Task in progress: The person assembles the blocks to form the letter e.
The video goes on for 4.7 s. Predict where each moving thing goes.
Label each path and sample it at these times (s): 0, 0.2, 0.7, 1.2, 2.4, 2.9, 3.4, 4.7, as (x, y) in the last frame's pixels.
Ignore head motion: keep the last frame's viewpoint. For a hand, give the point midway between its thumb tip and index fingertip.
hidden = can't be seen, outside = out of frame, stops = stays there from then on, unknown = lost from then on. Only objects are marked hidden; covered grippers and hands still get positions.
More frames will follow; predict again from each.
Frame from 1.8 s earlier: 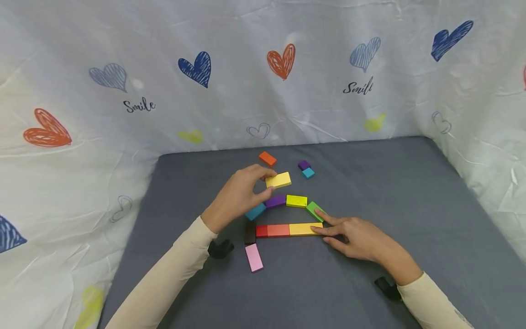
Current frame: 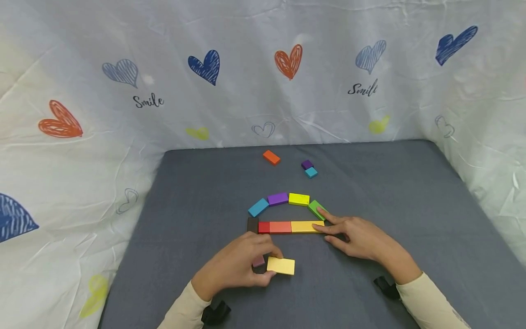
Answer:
pale yellow rectangular block: (281, 266) (279, 267) (276, 275) stops
left hand: (275, 268) (274, 269) (272, 275) (269, 276) (268, 276) (263, 234) (249, 171) (273, 161)

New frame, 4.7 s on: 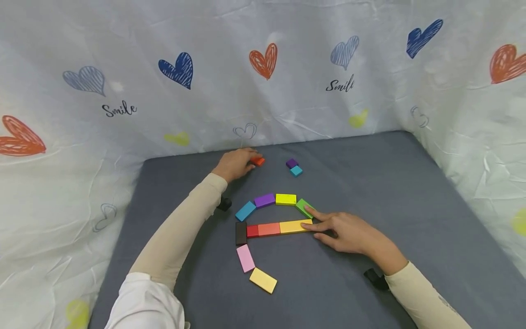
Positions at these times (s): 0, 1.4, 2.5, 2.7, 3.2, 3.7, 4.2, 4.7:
orange rectangular block: (257, 160) (252, 160) (275, 206) (278, 217) (284, 245) (290, 268) (290, 282) (290, 284)
left hand: (256, 162) (249, 162) (272, 209) (275, 221) (283, 249) (289, 273) (288, 286) (288, 288)

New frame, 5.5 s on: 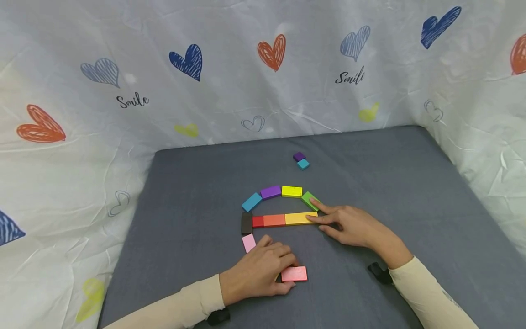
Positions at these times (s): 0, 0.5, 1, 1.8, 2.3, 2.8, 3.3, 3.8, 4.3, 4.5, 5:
small blue square block: (303, 164) (303, 164) (303, 164) (303, 164) (304, 164) (306, 163) (306, 165) (303, 165) (293, 166) (296, 175) (310, 214)
left hand: (293, 276) (293, 241) (288, 183) (300, 160) (303, 165) (306, 163) (307, 165) (305, 165) (295, 167) (298, 177) (312, 217)

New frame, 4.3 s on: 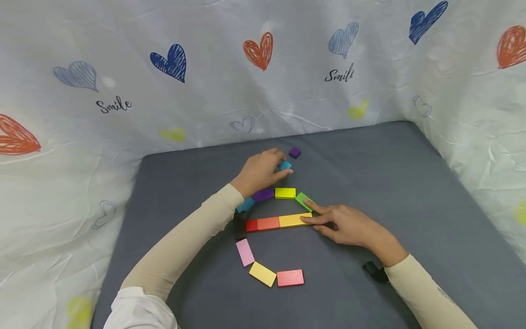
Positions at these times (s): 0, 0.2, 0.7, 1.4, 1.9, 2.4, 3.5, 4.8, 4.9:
small blue square block: (285, 166) (288, 176) (303, 217) (313, 267) (311, 272) stops
left hand: (287, 168) (290, 179) (305, 220) (315, 271) (315, 273) (315, 273) (294, 157) (300, 152) (299, 153)

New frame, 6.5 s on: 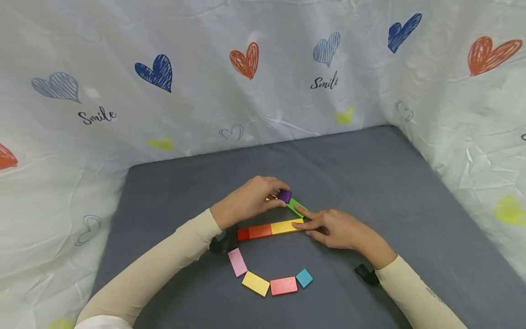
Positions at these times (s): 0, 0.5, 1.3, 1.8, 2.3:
small purple square block: (284, 196) (297, 241) (300, 257) (304, 259) (309, 262)
left hand: (285, 199) (298, 243) (300, 260) (305, 262) (310, 263)

